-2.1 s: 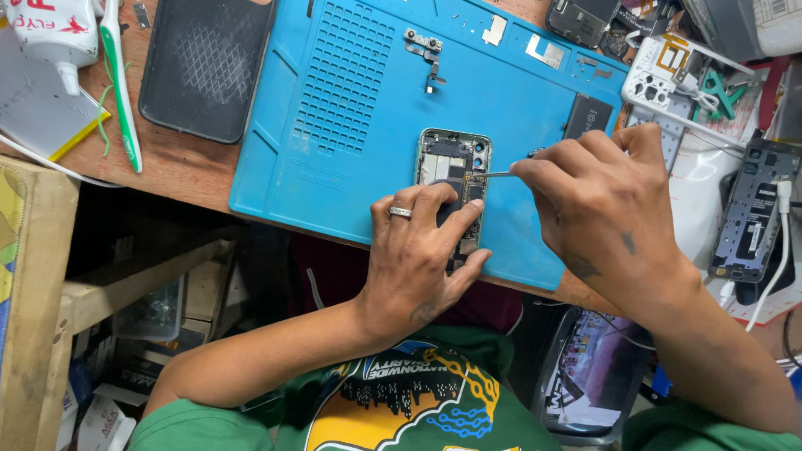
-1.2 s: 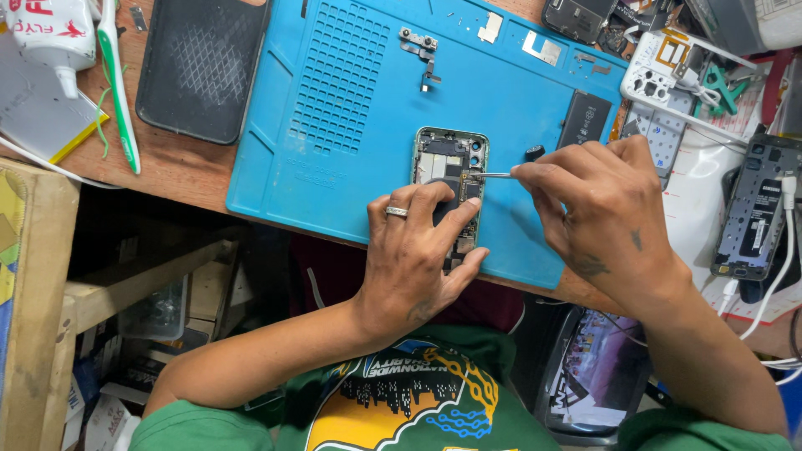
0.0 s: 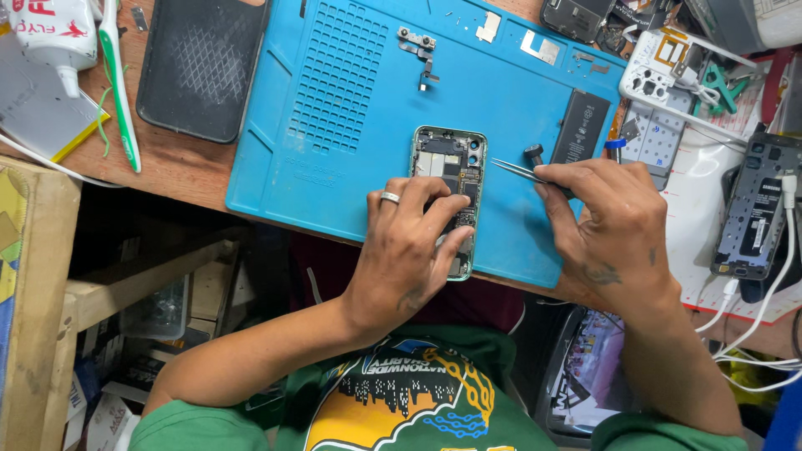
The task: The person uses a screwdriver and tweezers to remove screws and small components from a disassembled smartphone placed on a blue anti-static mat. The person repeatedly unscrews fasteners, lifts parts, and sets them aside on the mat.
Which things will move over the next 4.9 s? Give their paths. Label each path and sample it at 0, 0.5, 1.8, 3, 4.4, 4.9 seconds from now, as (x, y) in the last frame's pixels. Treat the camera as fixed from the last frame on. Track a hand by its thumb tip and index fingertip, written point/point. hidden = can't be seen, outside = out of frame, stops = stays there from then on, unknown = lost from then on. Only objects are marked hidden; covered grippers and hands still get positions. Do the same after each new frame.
metal tweezers: (531, 175) (520, 190) (483, 210) (495, 207) (508, 212) (509, 214)
left hand: (466, 233)/(466, 203) (462, 279)/(462, 237) (459, 284)/(457, 242) (461, 287)/(459, 244) (481, 286)/(466, 221) (474, 275)/(464, 209)
right hand: (538, 187)/(541, 174) (542, 204)/(535, 189) (527, 234)/(512, 218) (524, 213)/(511, 204) (529, 224)/(516, 213) (528, 227)/(520, 215)

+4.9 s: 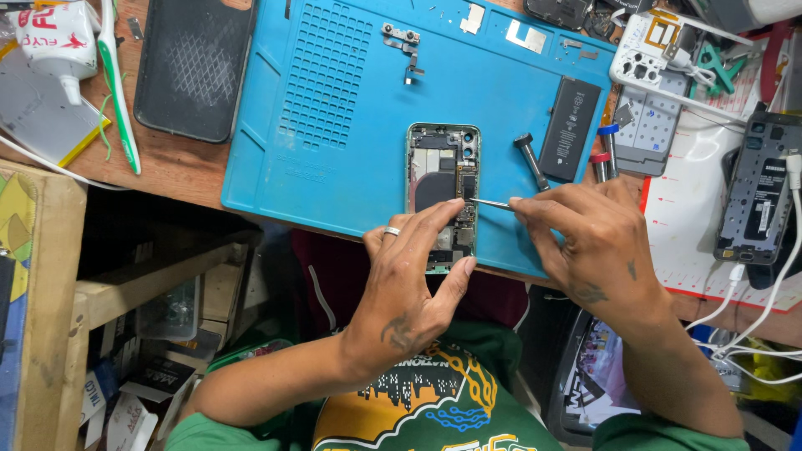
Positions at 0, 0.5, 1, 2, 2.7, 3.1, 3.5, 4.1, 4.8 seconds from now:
metal tweezers: (506, 207) (529, 182) (474, 154) (488, 160) (489, 161) (503, 150) (504, 165) (501, 171) (512, 172)
left hand: (470, 267)/(458, 203) (465, 264)/(454, 200) (463, 268)/(454, 205) (468, 272)/(463, 215) (469, 273)/(465, 217) (469, 272)/(467, 221) (428, 177)/(427, 134) (421, 169)/(426, 124) (420, 176)/(424, 123)
right hand: (526, 219)/(517, 207) (507, 187)/(509, 157) (462, 173)/(467, 142) (528, 168)/(498, 154) (525, 172)/(498, 155) (532, 161)/(515, 146) (528, 179)/(512, 161) (514, 183)/(512, 170) (519, 179)/(520, 169)

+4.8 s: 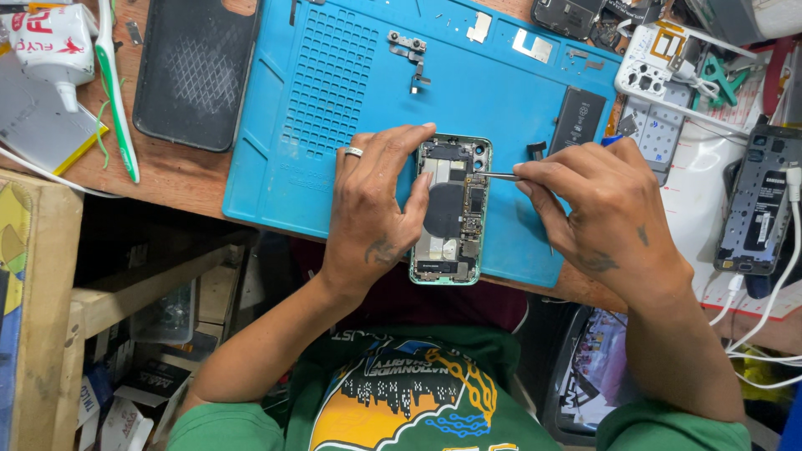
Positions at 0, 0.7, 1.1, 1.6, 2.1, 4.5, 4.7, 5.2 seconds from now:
right hand: (522, 185)/(523, 175) (513, 184)/(512, 172) (514, 184)/(515, 169) (508, 187)/(509, 176) stops

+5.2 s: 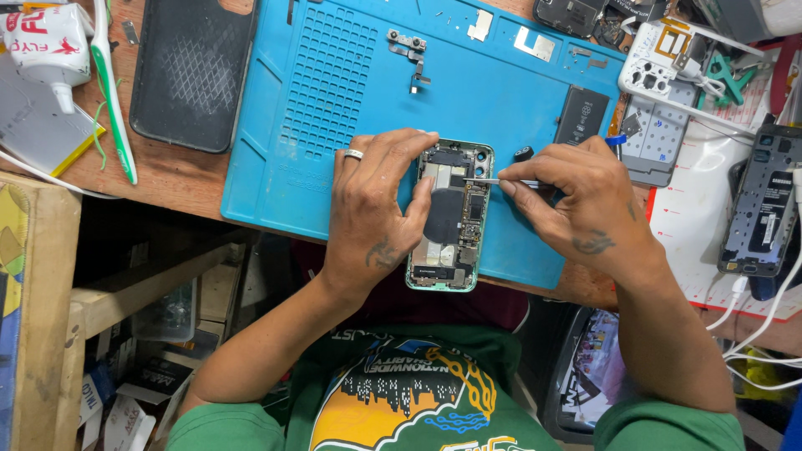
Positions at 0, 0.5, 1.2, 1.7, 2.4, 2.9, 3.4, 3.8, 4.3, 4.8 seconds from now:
metal tweezers: (511, 183) (518, 185) (515, 183) (537, 176) (521, 190) (506, 185) (505, 188) stops
right hand: (504, 190)/(506, 179) (507, 192)/(510, 180) (509, 189)/(511, 176) (541, 187)/(539, 166) (530, 202)/(525, 183) (521, 200)/(511, 182) (514, 199)/(509, 186) stops

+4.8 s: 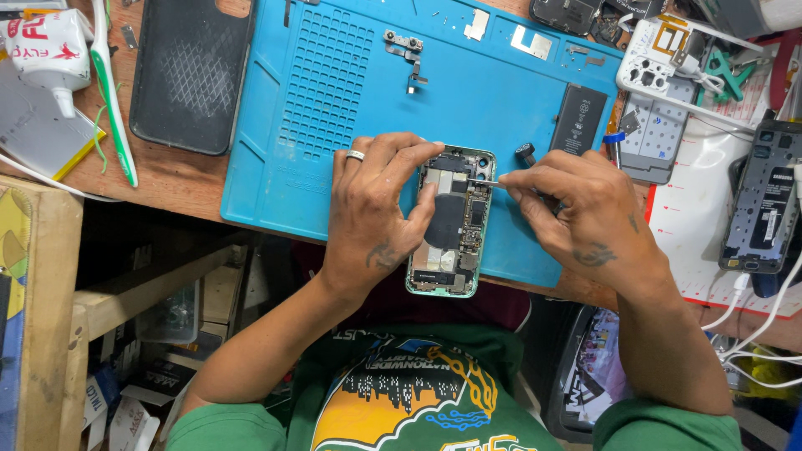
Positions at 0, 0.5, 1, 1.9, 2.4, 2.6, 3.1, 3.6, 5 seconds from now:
metal tweezers: (500, 185) (500, 186) (498, 187) (521, 190) (518, 182) (517, 179) (520, 181) (535, 180) (530, 202)
left hand: (430, 186)/(436, 148) (430, 186)/(437, 148) (430, 186)/(436, 149) (479, 199)/(467, 176) (472, 194)/(471, 183) (469, 193)/(470, 186) (470, 192)/(469, 183) (476, 196)/(464, 183) (455, 204)/(460, 159)
right hand: (514, 195)/(507, 183) (512, 195)/(507, 185) (512, 200)/(505, 185) (517, 199)/(515, 180) (521, 192)/(518, 175) (521, 189)/(521, 173) (522, 190)/(522, 174) (541, 193)/(537, 169) (527, 212)/(540, 198)

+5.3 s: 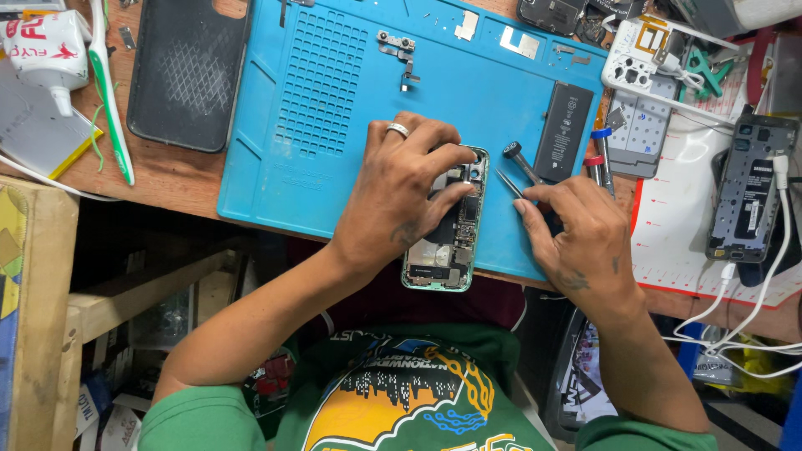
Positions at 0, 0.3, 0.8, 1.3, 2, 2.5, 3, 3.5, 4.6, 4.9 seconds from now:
metal tweezers: (521, 197) (523, 193) (508, 189) (504, 187) (506, 186) (508, 185) (506, 186) (541, 209) (543, 226) (543, 226)
gray precision screwdriver with black cap: (531, 174) (531, 174) (531, 174) (531, 174) (531, 174) (531, 174) (531, 174) (531, 174) (587, 97) (559, 107)
left hand: (473, 193)/(469, 157) (474, 175)/(465, 162) (448, 180)/(456, 158) (429, 178)/(451, 158) (427, 177)/(449, 159) (437, 179)/(451, 159) (454, 192)/(455, 166) (417, 158)/(434, 137) (406, 158)/(429, 142) (407, 161)/(430, 145)
right hand: (522, 205)/(531, 195) (531, 202)/(532, 189) (520, 197)/(518, 190) (515, 194)/(513, 188) (518, 187)/(515, 179) (517, 187)/(514, 175) (520, 188)/(516, 177) (537, 216)/(542, 198) (594, 104)/(593, 98) (547, 118)/(591, 88)

